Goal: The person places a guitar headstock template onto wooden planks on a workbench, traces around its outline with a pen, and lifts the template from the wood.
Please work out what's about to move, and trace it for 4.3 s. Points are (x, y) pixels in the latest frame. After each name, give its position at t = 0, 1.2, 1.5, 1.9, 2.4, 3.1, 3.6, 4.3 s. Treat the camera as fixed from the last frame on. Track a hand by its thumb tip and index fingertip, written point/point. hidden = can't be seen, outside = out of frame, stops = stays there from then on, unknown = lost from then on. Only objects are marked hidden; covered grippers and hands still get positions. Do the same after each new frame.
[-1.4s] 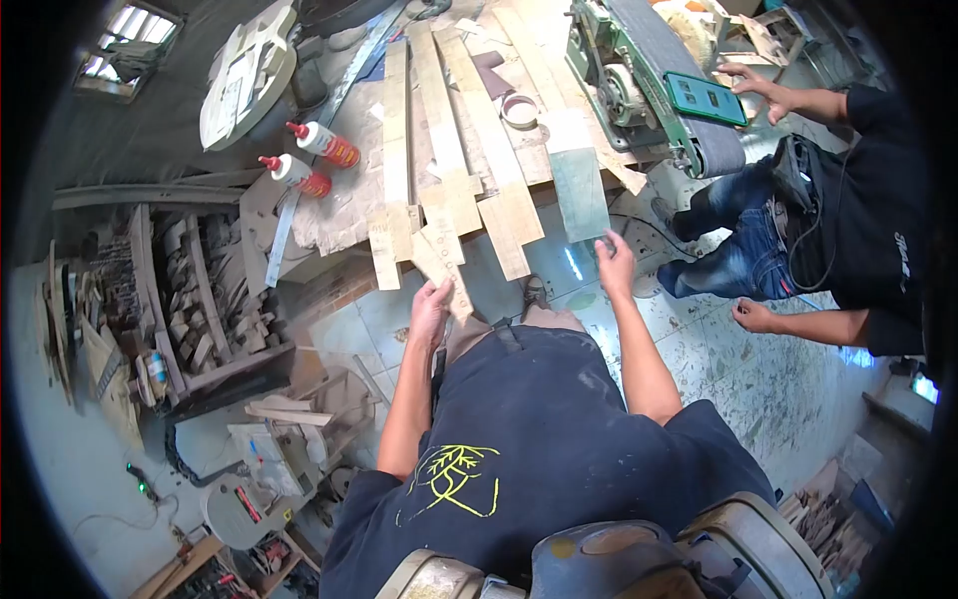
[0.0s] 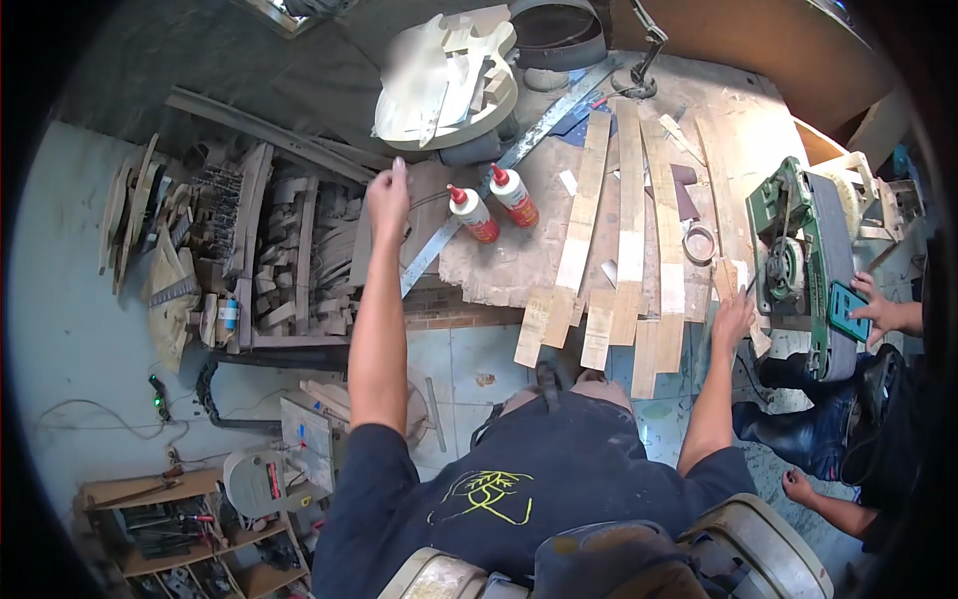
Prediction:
black pen: hidden (589, 381) (589, 410) (595, 389) (601, 377) (610, 379) stops
left hand: (400, 161)/(410, 180) (502, 334)/(501, 337) (507, 327)/(507, 331) (515, 333)/(513, 336) (519, 333)/(510, 338) (527, 336)/(512, 340) (531, 341)/(521, 323) (526, 344)/(518, 327)
right hand: (729, 300)/(742, 286) (581, 375)/(589, 362) (579, 411)/(591, 400) (581, 394)/(594, 382) (591, 384)/(599, 372) (600, 384)/(609, 372) (601, 392)/(610, 380) (599, 393)/(607, 383)

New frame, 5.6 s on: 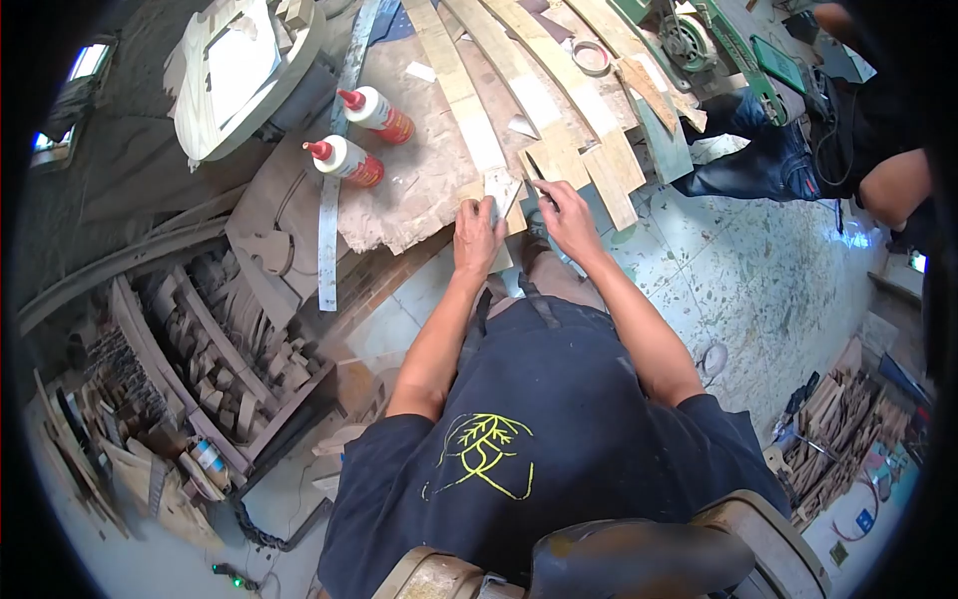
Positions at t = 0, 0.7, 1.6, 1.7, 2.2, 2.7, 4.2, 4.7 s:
white headstock template: (501, 192) (500, 188) (491, 209) (491, 211) (492, 211) (491, 213) (500, 203) (500, 202)
black pen: (540, 189) (521, 160) (492, 165) (491, 164) (490, 166) (490, 166) (552, 183) (564, 198)
left hand: (502, 223)/(490, 199) (501, 221)/(491, 197) (473, 252)/(465, 240) (482, 255)/(471, 243) (487, 255)/(478, 248) (468, 242)/(457, 234) (486, 234)/(499, 210) (485, 233)/(499, 210)
right hand: (545, 205)/(539, 185) (532, 195)/(521, 170) (508, 205)/(498, 182) (508, 204)/(497, 182) (508, 205)/(498, 184) (507, 204)/(497, 183) (549, 208)/(547, 186) (564, 221)/(561, 199)

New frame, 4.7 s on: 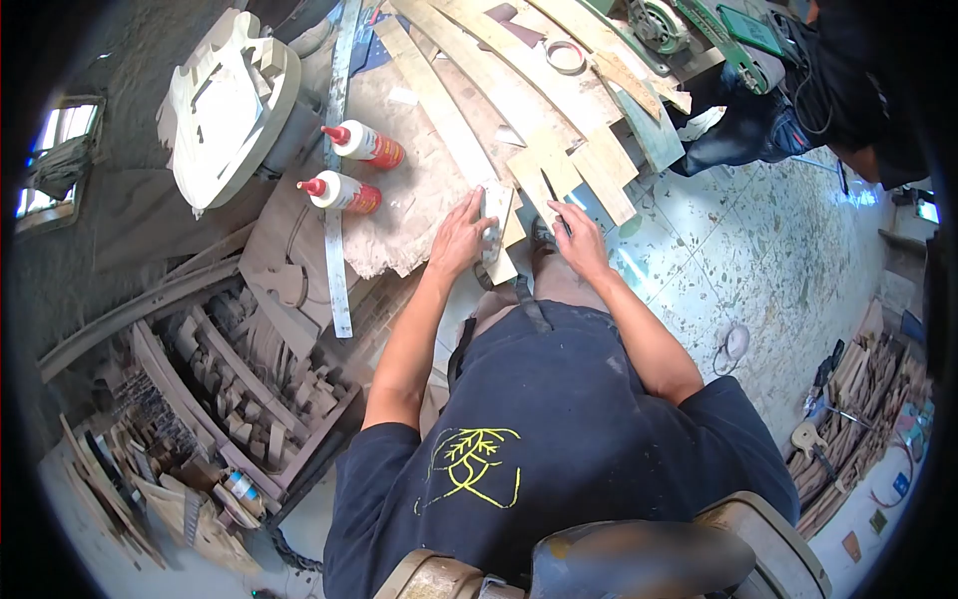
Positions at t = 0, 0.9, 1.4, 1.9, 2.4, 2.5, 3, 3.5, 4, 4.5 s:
white headstock template: (495, 214) (501, 207) (551, 161) stops
black pen: (555, 202) (633, 208) (662, 197) (659, 195) (632, 173) (627, 170) (616, 160) (576, 133) (560, 126) (555, 119)
left hand: (485, 246)/(495, 222) (499, 189)/(488, 176) (544, 139)/(539, 124) (556, 180)/(541, 128) (555, 196)/(552, 142) (556, 194)/(552, 142) (544, 184)/(527, 139) (538, 193)/(538, 151) stops
right hand: (559, 225)/(553, 204) (631, 230)/(629, 211) (659, 210)/(658, 193) (655, 204)/(653, 187) (633, 193)/(630, 176) (628, 191)/(623, 173) (617, 176)/(611, 156) (579, 161)/(573, 130) (565, 171)/(561, 134) (563, 173)/(559, 131)

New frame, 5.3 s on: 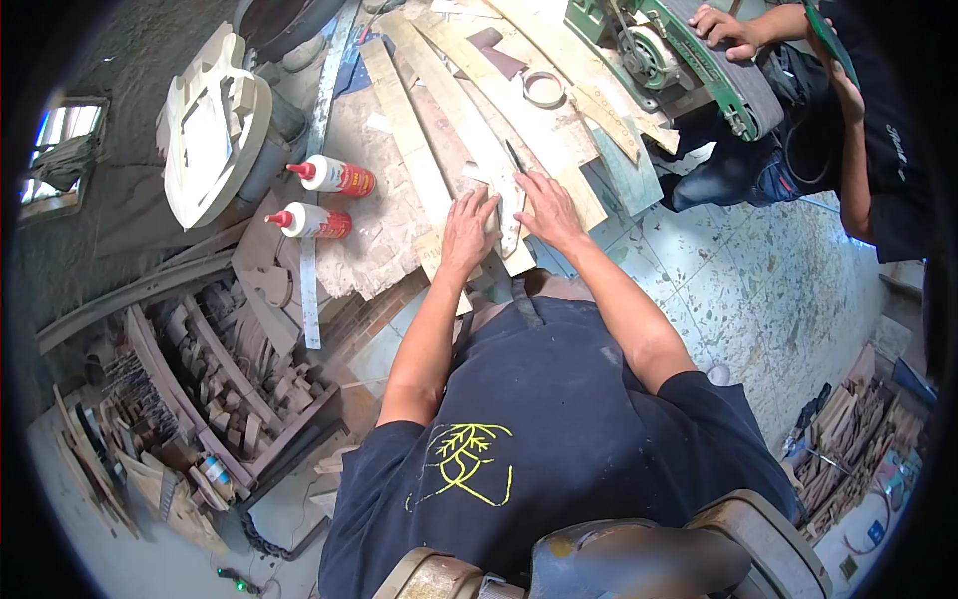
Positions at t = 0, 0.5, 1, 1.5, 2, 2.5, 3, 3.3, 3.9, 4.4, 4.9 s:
white headstock template: (509, 208) (509, 209) (507, 211) (509, 206) (544, 231) (567, 207) (573, 203) (572, 203) (576, 197) stops
black pen: (516, 159) (519, 158) (518, 158) (522, 158) (566, 201) (659, 262) (699, 289) (699, 293) (697, 281) stops
left hand: (497, 236)/(496, 196) (498, 235)/(497, 195) (496, 235)/(497, 197) (497, 235)/(496, 197) (535, 239)/(532, 233) (558, 216)/(554, 210) (565, 207)/(558, 202) (563, 210)/(556, 206) (585, 222)/(563, 214) (585, 218)/(558, 208) (586, 218)/(561, 205)
right hand: (520, 217)/(518, 175) (519, 216)/(520, 172) (520, 216)/(519, 174) (519, 206)/(518, 167) (558, 212)/(560, 190) (661, 281)/(661, 265) (698, 300)/(698, 287) (697, 299)/(697, 287) (694, 290)/(693, 278) stops

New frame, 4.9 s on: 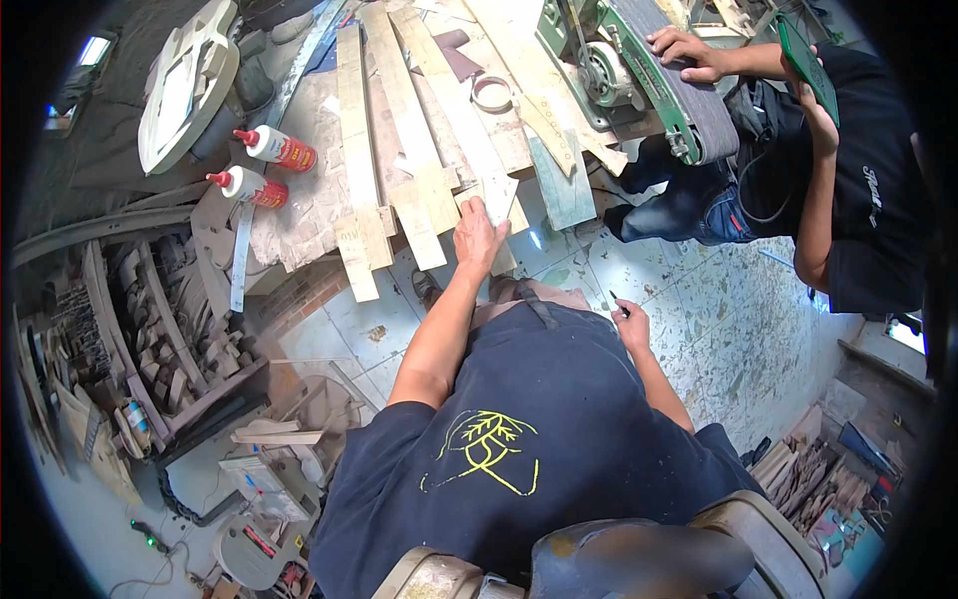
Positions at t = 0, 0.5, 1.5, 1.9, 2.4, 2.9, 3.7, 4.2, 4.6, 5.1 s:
left hand: (504, 224)/(480, 207) (482, 227)/(471, 221) (487, 265)/(471, 252) (502, 253)/(479, 242) (487, 219)/(476, 204) (492, 221)/(480, 188) (492, 220)/(479, 188) (489, 220)/(493, 179) stops

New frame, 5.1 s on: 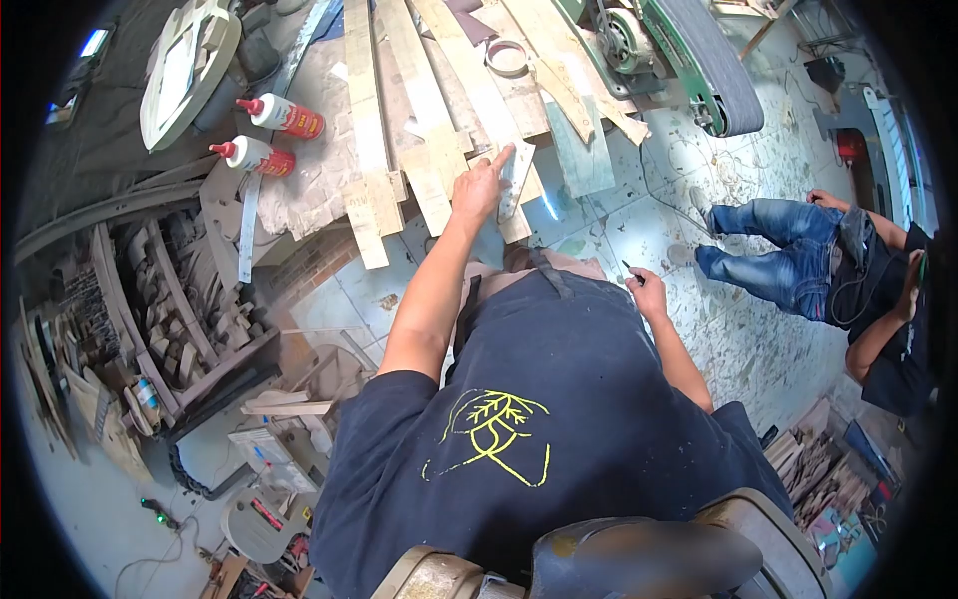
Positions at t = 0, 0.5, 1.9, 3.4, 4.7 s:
white headstock template: (515, 172) (517, 169) (374, 201) (379, 193) (369, 222)
black pen: (633, 273) (631, 270) (611, 253) (392, 171) (369, 186)
left hand: (505, 186)/(510, 147) (508, 184)/(511, 146) (377, 229)/(356, 209) (377, 223)/(358, 200) (353, 258)/(346, 253)
right hand: (628, 279)/(632, 269) (627, 276)/(630, 266) (606, 263)/(609, 253) (397, 205)/(387, 191) (401, 208)/(380, 195)

